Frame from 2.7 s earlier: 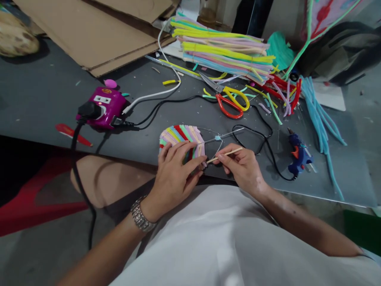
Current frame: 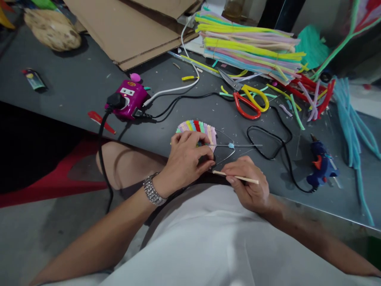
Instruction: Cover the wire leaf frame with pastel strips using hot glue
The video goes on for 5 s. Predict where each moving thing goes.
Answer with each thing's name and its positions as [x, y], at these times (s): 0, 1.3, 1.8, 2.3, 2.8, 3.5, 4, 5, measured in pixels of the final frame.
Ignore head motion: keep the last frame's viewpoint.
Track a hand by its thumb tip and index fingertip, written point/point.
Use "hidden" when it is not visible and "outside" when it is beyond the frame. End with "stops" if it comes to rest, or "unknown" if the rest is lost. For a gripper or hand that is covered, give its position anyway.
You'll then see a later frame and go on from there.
wire leaf frame with pastel stripes: [200, 141] [200, 142] [199, 143] [198, 145] [189, 137] [200, 143] [198, 144] [197, 146]
thin wooden stick: [236, 177] [224, 170] [223, 166] [251, 150] [259, 154] [248, 141] [241, 141] [231, 150]
left hand: [211, 161]/[209, 160] [216, 159]/[210, 159] [216, 157]/[211, 159] [203, 169]/[207, 157] [179, 118]/[182, 105] [218, 148]/[213, 134] [211, 148]/[217, 133] [218, 142]/[220, 136]
right hand: [229, 176]/[225, 178] [221, 171]/[213, 173] [216, 166]/[213, 169] [249, 153]/[239, 150] [243, 156]/[237, 154] [239, 139]/[235, 140] [234, 145]/[233, 142] [234, 151]/[230, 156]

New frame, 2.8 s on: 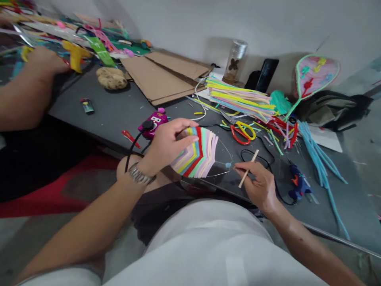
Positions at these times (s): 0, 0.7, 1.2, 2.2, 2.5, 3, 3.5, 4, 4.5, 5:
wire leaf frame with pastel stripes: [199, 153] [204, 160] [203, 161] stops
thin wooden stick: [248, 168] [241, 159] [235, 160] [228, 167] [227, 166] [229, 165] [230, 163] [234, 155] [235, 164] [234, 163]
left hand: [195, 140]/[197, 131] [218, 165]/[214, 154] [213, 164]/[217, 153] [218, 160]/[219, 155] [217, 160]/[219, 155] [218, 160]/[220, 154] [218, 159]/[219, 155] [218, 160]/[219, 156] [218, 160]/[219, 156] [215, 162]/[219, 157]
right hand: [238, 170]/[233, 169] [234, 158]/[231, 158] [231, 162]/[230, 160] [230, 167]/[227, 172] [229, 167]/[227, 173] [231, 166]/[228, 170] [232, 164]/[232, 161] [232, 155]/[234, 157] [231, 163]/[226, 162] [230, 163]/[224, 162]

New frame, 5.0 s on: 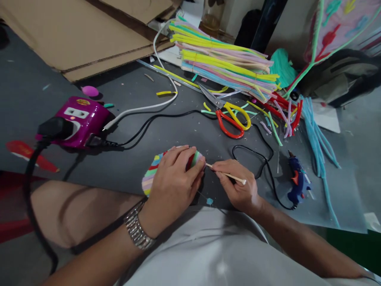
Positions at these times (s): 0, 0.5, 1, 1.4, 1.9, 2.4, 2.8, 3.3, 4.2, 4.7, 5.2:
thin wooden stick: [226, 174] [228, 160] [217, 158] [222, 154] [218, 155] [217, 153] [218, 153] [230, 156] [224, 157] [220, 153] [220, 150]
left hand: [199, 171]/[204, 162] [200, 169]/[204, 161] [200, 170]/[204, 161] [200, 170]/[203, 162] [201, 171]/[204, 164] [200, 170]/[204, 163] [201, 171]/[205, 163] [186, 176]/[196, 163] [197, 179]/[206, 168] stops
right hand: [220, 172]/[211, 173] [220, 160]/[216, 167] [209, 160]/[209, 169] [215, 155]/[213, 163] [212, 157]/[211, 165] [209, 156]/[208, 164] [210, 154]/[207, 162] [222, 155]/[219, 161] [216, 158]/[213, 166] [214, 153]/[213, 161] [212, 153]/[213, 160]

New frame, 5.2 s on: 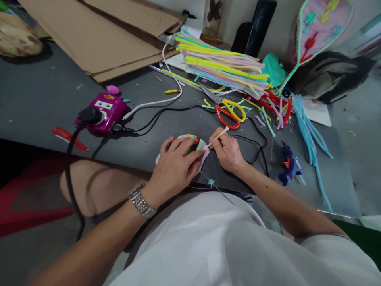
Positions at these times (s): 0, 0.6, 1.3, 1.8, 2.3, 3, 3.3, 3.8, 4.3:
wire leaf frame with pastel stripes: [187, 160] [187, 160] [190, 152] [189, 151] [190, 151] [188, 154] [186, 158] [181, 157] [196, 143]
thin wooden stick: [218, 137] [230, 155] [222, 156] [222, 159] [216, 151] [233, 181] [231, 186] [230, 152] hidden
left hand: [200, 160]/[205, 154] [183, 181]/[192, 168] [190, 172]/[199, 164] [190, 171]/[203, 164] [189, 171]/[201, 164] [185, 184]/[195, 177] [181, 181]/[188, 181] [171, 173]/[177, 173] [177, 161]/[190, 167]
right hand: [211, 138]/[212, 145] [223, 153]/[217, 155] [214, 156]/[209, 157] [214, 159]/[208, 161] [209, 152]/[209, 159] [226, 180]/[219, 178] [224, 183]/[216, 184] [231, 152]/[221, 149] [226, 140]/[222, 148]

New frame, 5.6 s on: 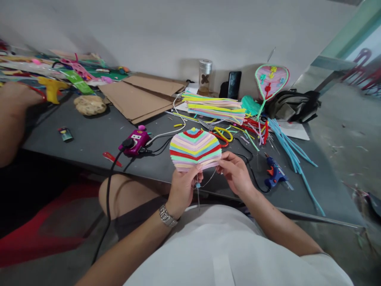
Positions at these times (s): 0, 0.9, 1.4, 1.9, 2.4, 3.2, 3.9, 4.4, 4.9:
right hand: [217, 161]/[219, 162] [216, 162]/[221, 159] [216, 163]/[222, 165] [210, 162]/[213, 162] [205, 165]/[207, 166] [204, 165]/[205, 166] [202, 165]/[203, 165] [203, 167]/[202, 168] [199, 168]/[203, 172]

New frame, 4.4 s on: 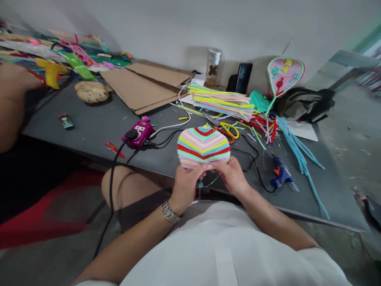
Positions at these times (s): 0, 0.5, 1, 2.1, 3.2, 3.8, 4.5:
left hand: [208, 164]/[204, 168] [206, 164]/[203, 169] [202, 163]/[202, 165] [203, 165]/[200, 170] [205, 165]/[201, 173] [202, 162]/[199, 169] [192, 153]/[198, 157]
right hand: [210, 163]/[209, 165] [206, 165]/[210, 169] [211, 163]/[213, 162] [215, 163]/[215, 158] [205, 164]/[205, 162] [212, 159]/[212, 155] [217, 149]/[219, 153]

